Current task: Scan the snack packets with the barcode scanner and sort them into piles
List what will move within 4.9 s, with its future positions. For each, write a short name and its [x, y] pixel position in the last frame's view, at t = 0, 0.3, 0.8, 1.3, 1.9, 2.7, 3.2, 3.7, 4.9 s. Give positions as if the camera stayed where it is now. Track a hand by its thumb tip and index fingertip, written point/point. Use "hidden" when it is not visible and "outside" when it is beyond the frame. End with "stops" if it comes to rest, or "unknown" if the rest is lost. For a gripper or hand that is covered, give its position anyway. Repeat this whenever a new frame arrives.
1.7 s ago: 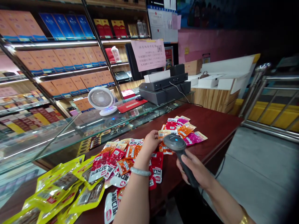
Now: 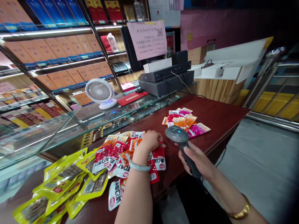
red snack packet: [159, 156] [158, 130] [161, 129] [175, 124] [175, 124] [175, 124] [175, 124] hidden hidden
orange snack packet: hidden hidden hidden hidden [155, 139] [162, 127] [162, 135] [178, 119] [178, 119]
red snack packet: hidden hidden hidden hidden hidden [161, 139] [161, 139] [161, 139] [163, 131]
left hand: [164, 145]/[161, 143] [152, 124]/[152, 127] [157, 123]/[157, 126] [156, 131]/[157, 128] [155, 131]/[152, 132] [157, 121]/[155, 127] [155, 125]/[153, 129] [161, 126]/[158, 121] [160, 127]/[160, 127]
right hand: [183, 147]/[178, 145] [183, 148]/[178, 148] [180, 150]/[177, 151] [181, 150]/[176, 149] [182, 150]/[176, 149] [181, 151]/[178, 152] [182, 149]/[177, 149] stops

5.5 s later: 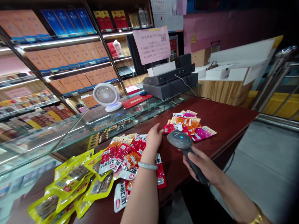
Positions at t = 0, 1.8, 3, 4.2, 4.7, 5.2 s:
red snack packet: [171, 129] [182, 131] stops
red snack packet: [140, 142] [152, 131] [165, 127] hidden hidden hidden
red snack packet: hidden hidden [146, 145] [162, 127] [160, 131] [160, 131]
orange snack packet: hidden hidden [152, 145] [152, 145] [150, 144] [160, 149]
left hand: [162, 130]/[159, 124] [151, 125]/[149, 126] [144, 134]/[142, 132] [155, 123]/[156, 122] [147, 138]/[144, 137] [153, 141]/[148, 142]
right hand: [187, 153]/[181, 152] [184, 155]/[182, 157] [183, 155]/[183, 158] [183, 156]/[181, 157] [183, 157]/[181, 157] [183, 156]/[179, 155]

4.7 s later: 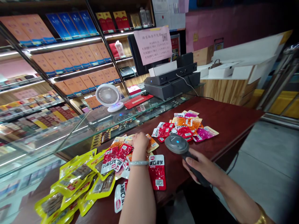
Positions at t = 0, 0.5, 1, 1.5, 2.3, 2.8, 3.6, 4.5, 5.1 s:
gray barcode scanner: [182, 151] [182, 150] [182, 150] [182, 149] [182, 150] [181, 148] [186, 163] [189, 177] [187, 164]
orange snack packet: [151, 144] [161, 149] [163, 148] [160, 141] [161, 132] [169, 126] [169, 134] [169, 134] hidden
red snack packet: [157, 172] [157, 172] [157, 172] [157, 172] [157, 172] [157, 172] [161, 170] [159, 156] [177, 142]
orange snack packet: hidden hidden hidden hidden [138, 155] [138, 155] [138, 155] [151, 155] [159, 155]
left hand: [149, 139]/[145, 137] [155, 142]/[150, 142] [159, 151]/[156, 145] [156, 145]/[156, 139] [160, 138]/[156, 135] [164, 132]/[165, 126] [164, 175]/[149, 171] [151, 159]/[151, 153] [161, 149]/[160, 141]
right hand: [184, 158]/[182, 158] [184, 158]/[180, 156] [186, 158]/[184, 159] [187, 155]/[180, 155] [185, 156]/[180, 154] [185, 155]/[183, 157] [191, 172]/[189, 173] [195, 186]/[190, 186] [190, 172]/[187, 172]

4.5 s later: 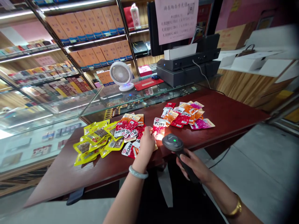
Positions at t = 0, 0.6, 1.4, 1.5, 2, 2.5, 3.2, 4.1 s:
gray barcode scanner: [178, 149] [178, 141] [173, 139] [172, 137] [179, 136] [171, 145] [167, 147] [172, 137]
red snack packet: [159, 129] [172, 119] [172, 119] [172, 119] [172, 119] hidden hidden hidden
orange snack packet: [152, 130] [158, 131] [155, 131] [156, 130] [166, 115] [166, 122] [166, 122] hidden
red snack packet: hidden hidden [128, 149] [128, 149] [128, 149] [139, 149] [139, 142] [151, 130]
left hand: [152, 134]/[152, 130] [161, 129]/[161, 122] [153, 135]/[148, 129] [153, 135]/[149, 130] [163, 120]/[160, 117] [147, 149]/[144, 139] [143, 143]/[134, 140] [151, 136]/[144, 131]
right hand: [180, 155]/[177, 155] [179, 146]/[177, 147] [173, 143]/[172, 144] [173, 140]/[170, 141] [179, 139]/[176, 140] [172, 150]/[172, 151] [168, 153]/[170, 155] [173, 140]/[171, 142]

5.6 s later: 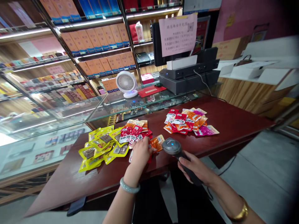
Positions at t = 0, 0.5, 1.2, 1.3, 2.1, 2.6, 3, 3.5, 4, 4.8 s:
gray barcode scanner: [176, 152] [180, 148] [185, 144] [183, 145] [167, 157] [169, 154] [180, 145] [178, 145] [174, 144] [170, 143]
orange snack packet: [157, 144] [161, 139] [179, 116] [180, 117] [180, 117] [180, 117] hidden hidden hidden hidden
red snack packet: [133, 157] [133, 157] [133, 157] [133, 157] [147, 153] [149, 148] [168, 122] [171, 134] stops
red snack packet: hidden hidden hidden hidden hidden hidden hidden [129, 136] [131, 133] [148, 129]
left hand: [154, 148]/[149, 142] [157, 144]/[153, 138] [176, 125]/[174, 118] [168, 130]/[167, 123] [144, 158]/[138, 153] [147, 155]/[143, 147] [167, 128]/[163, 123] [154, 129]/[150, 121] [140, 136]/[132, 131] [149, 132]/[147, 124]
right hand: [179, 158]/[178, 160] [182, 153]/[180, 154] [187, 147]/[184, 149] [185, 149]/[183, 151] [169, 164]/[170, 166] [171, 161]/[171, 162] [181, 149]/[179, 149] [179, 149]/[177, 150] [175, 149]/[173, 149] [171, 147]/[168, 148]

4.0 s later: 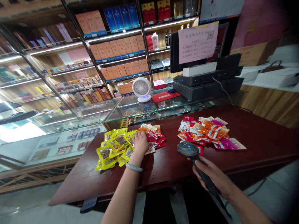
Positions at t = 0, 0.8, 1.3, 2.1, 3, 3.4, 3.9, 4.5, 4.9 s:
gray barcode scanner: [192, 155] [188, 153] [192, 146] [180, 147] [174, 146] [184, 151] [181, 159] [178, 166] [180, 161]
red snack packet: [145, 137] [164, 135] [176, 138] [187, 134] [187, 134] hidden hidden hidden hidden
red snack packet: hidden [140, 138] [140, 138] [143, 139] [157, 141] [174, 140] [175, 146] hidden hidden
orange snack packet: hidden hidden hidden [146, 131] [146, 131] [146, 131] [147, 132] [159, 141] [155, 140]
left hand: [153, 142]/[145, 135] [163, 138]/[161, 130] [174, 140]/[173, 130] [147, 136]/[142, 133] [161, 145]/[154, 141] [172, 140]/[171, 136] [159, 144]/[153, 138] [159, 154]/[154, 151] [155, 155]/[148, 148]
right hand: [194, 160]/[190, 160] [190, 158]/[186, 158] [193, 150]/[191, 154] [181, 151]/[178, 153] [174, 147]/[171, 150] [185, 155]/[181, 156] [181, 163]/[179, 163] [177, 167]/[177, 168] [180, 161]/[179, 164]

